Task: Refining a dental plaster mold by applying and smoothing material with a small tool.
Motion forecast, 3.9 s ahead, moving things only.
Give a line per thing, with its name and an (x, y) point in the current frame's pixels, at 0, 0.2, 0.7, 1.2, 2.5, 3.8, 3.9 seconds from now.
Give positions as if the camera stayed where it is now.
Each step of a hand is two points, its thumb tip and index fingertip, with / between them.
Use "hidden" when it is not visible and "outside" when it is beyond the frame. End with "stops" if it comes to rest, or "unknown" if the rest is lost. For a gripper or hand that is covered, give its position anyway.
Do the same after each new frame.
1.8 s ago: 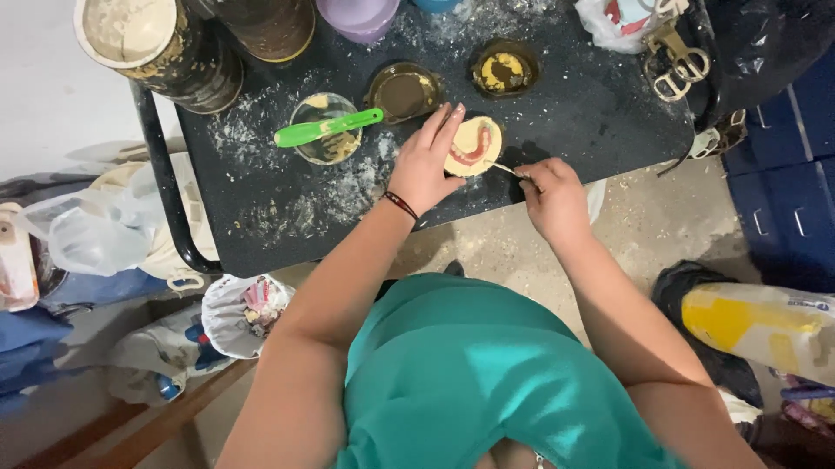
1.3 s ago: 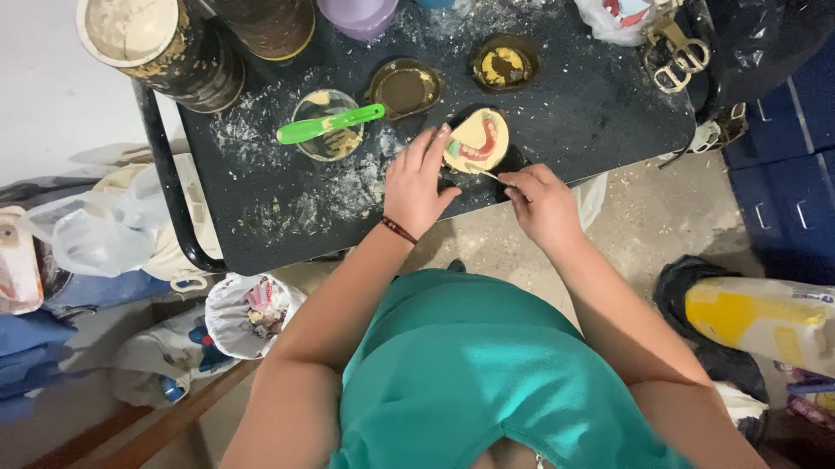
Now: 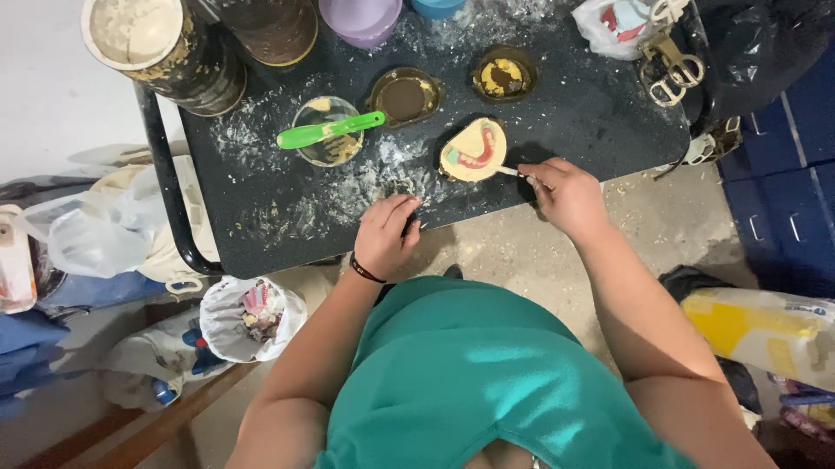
small metal dental spatula: (539, 180) (539, 173) (543, 157) (528, 180) (519, 205) (523, 212) (524, 215)
left hand: (416, 220)/(417, 200) (416, 220)/(418, 202) (414, 218)/(416, 197) (450, 192)/(446, 124) (448, 174)/(510, 113) (455, 179)/(490, 112) (455, 179)/(490, 111)
right hand: (531, 180)/(522, 174) (536, 174)/(528, 169) (536, 159)/(530, 150) (530, 169)/(517, 169) (509, 204)/(505, 190) (520, 212)/(518, 198) (518, 213)/(518, 200)

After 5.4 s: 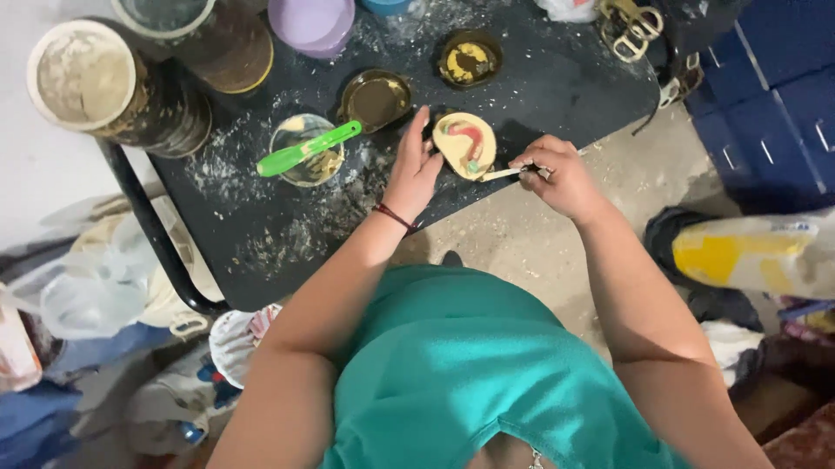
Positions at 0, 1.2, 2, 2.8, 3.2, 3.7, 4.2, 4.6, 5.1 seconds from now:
small metal dental spatula: (532, 168) (494, 132) (365, 165) (518, 167) (517, 166) (529, 147) (512, 188) (515, 186) (520, 185)
left hand: (437, 157)/(424, 108) (368, 221)/(366, 199) (340, 189)/(286, 121) (415, 220)/(405, 194) stops
right hand: (517, 174)/(514, 165) (485, 136)/(468, 138) (364, 168)/(369, 179) (508, 170)/(504, 169) (512, 166)/(506, 170) (521, 149)/(515, 150) (506, 184)/(498, 183) (510, 185)/(502, 181) (514, 181)/(506, 180)

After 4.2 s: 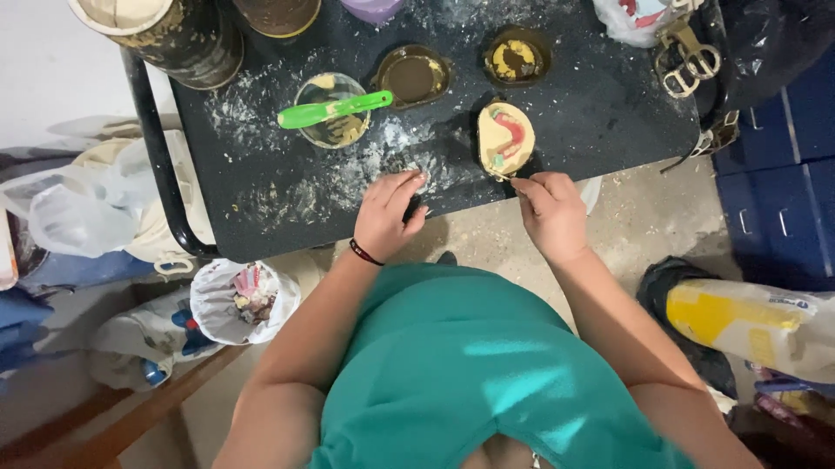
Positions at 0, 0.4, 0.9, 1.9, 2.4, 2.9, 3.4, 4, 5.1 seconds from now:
small metal dental spatula: (531, 193) (535, 191) (540, 191) (562, 169) (571, 152) (571, 177) (564, 179) (575, 157) (584, 168)
left hand: (425, 203)/(424, 175) (424, 205)/(424, 177) (424, 206)/(426, 178) (424, 202)/(424, 175) (424, 201)/(425, 174) (466, 167)/(468, 139) (487, 129)/(497, 88) (478, 175)/(486, 107) (477, 172)/(484, 111)
right hand: (525, 187)/(518, 185) (530, 190)/(523, 183) (534, 186)/(526, 183) (549, 167)/(543, 161) (563, 152)/(558, 149) (573, 169)/(561, 171) (576, 164)/(559, 163) (563, 153)/(558, 143) (576, 168)/(571, 162)

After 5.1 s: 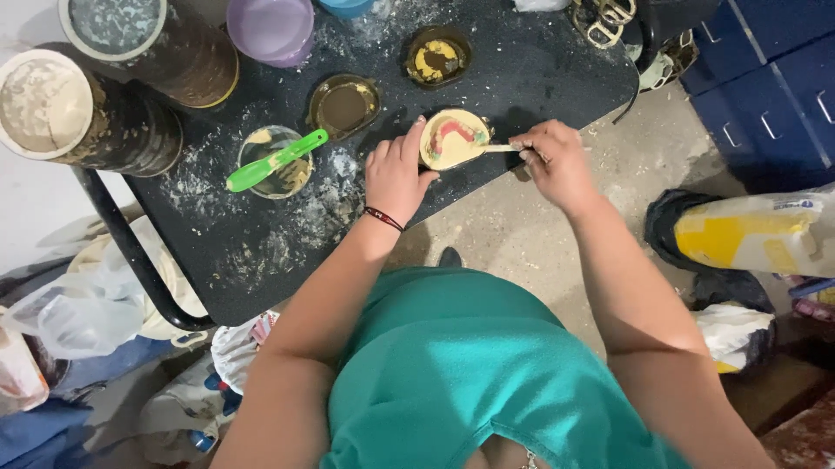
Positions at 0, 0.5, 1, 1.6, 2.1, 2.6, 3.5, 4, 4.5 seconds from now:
small metal dental spatula: (530, 147) (525, 122) (530, 115) (535, 118) (536, 122) (525, 136) (533, 131) (526, 148) (522, 165)
left hand: (433, 178)/(419, 121) (426, 183)/(413, 138) (413, 211)/(412, 189) (415, 211)/(415, 191) (415, 212)/(415, 192) (414, 211)/(416, 194) (414, 213)/(416, 194) (429, 172)/(413, 113) (452, 183)/(430, 124)
right hand: (523, 149)/(515, 145) (506, 131)/(500, 135) (517, 121)/(504, 126) (501, 126)/(492, 134) (500, 126)/(493, 135) (514, 140)/(512, 140) (520, 129)/(514, 129) (520, 151)/(514, 144) (513, 161)/(506, 155)

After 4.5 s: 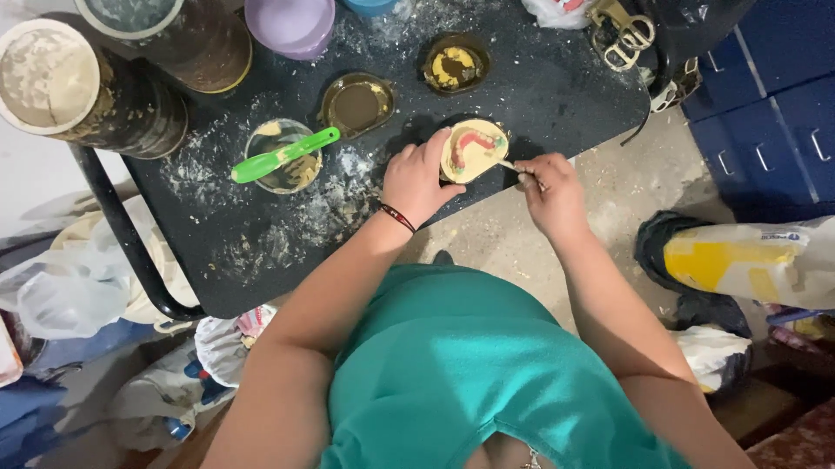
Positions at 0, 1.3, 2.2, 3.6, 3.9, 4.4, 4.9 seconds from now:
small metal dental spatula: (532, 180) (505, 199) (319, 172) (326, 182) (372, 193) (502, 191) (506, 184)
left hand: (461, 192)/(445, 131) (409, 216)/(406, 172) (304, 192)/(259, 119) (307, 198)/(251, 125) (309, 207)/(256, 128) (393, 242)/(394, 212) (383, 236)/(387, 211)
right hand: (524, 176)/(517, 169) (494, 198)/(489, 191) (330, 181)/(289, 174) (324, 188)/(295, 180) (361, 196)/(356, 186) (496, 192)/(486, 182) (494, 177)/(477, 176)

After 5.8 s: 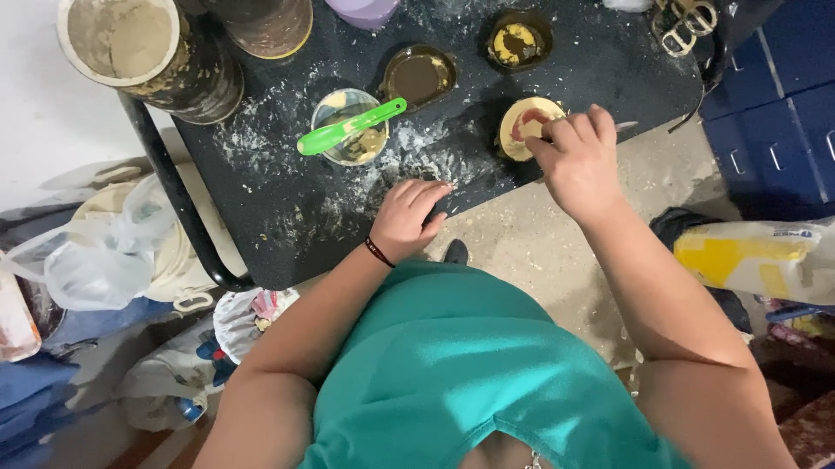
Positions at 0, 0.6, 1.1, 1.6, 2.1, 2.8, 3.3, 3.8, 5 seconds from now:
small metal dental spatula: (578, 135) (576, 131) (576, 143) (578, 132) (574, 158) (572, 165) (571, 168) (571, 163) (483, 143)
left hand: (445, 212)/(450, 188) (445, 213)/(451, 189) (446, 214)/(451, 190) (444, 212)/(450, 190) (446, 213)/(451, 189) (445, 211)/(452, 187) (445, 212)/(452, 189) (446, 212)/(450, 189) (369, 173)/(347, 102)
right hand: (533, 135)/(534, 141) (531, 130)/(538, 135) (546, 138)/(551, 145) (533, 132)/(536, 135) (563, 165)/(552, 154) (559, 165)/(559, 160) (566, 160)/(560, 156) (566, 157)/(563, 153) (474, 147)/(469, 140)

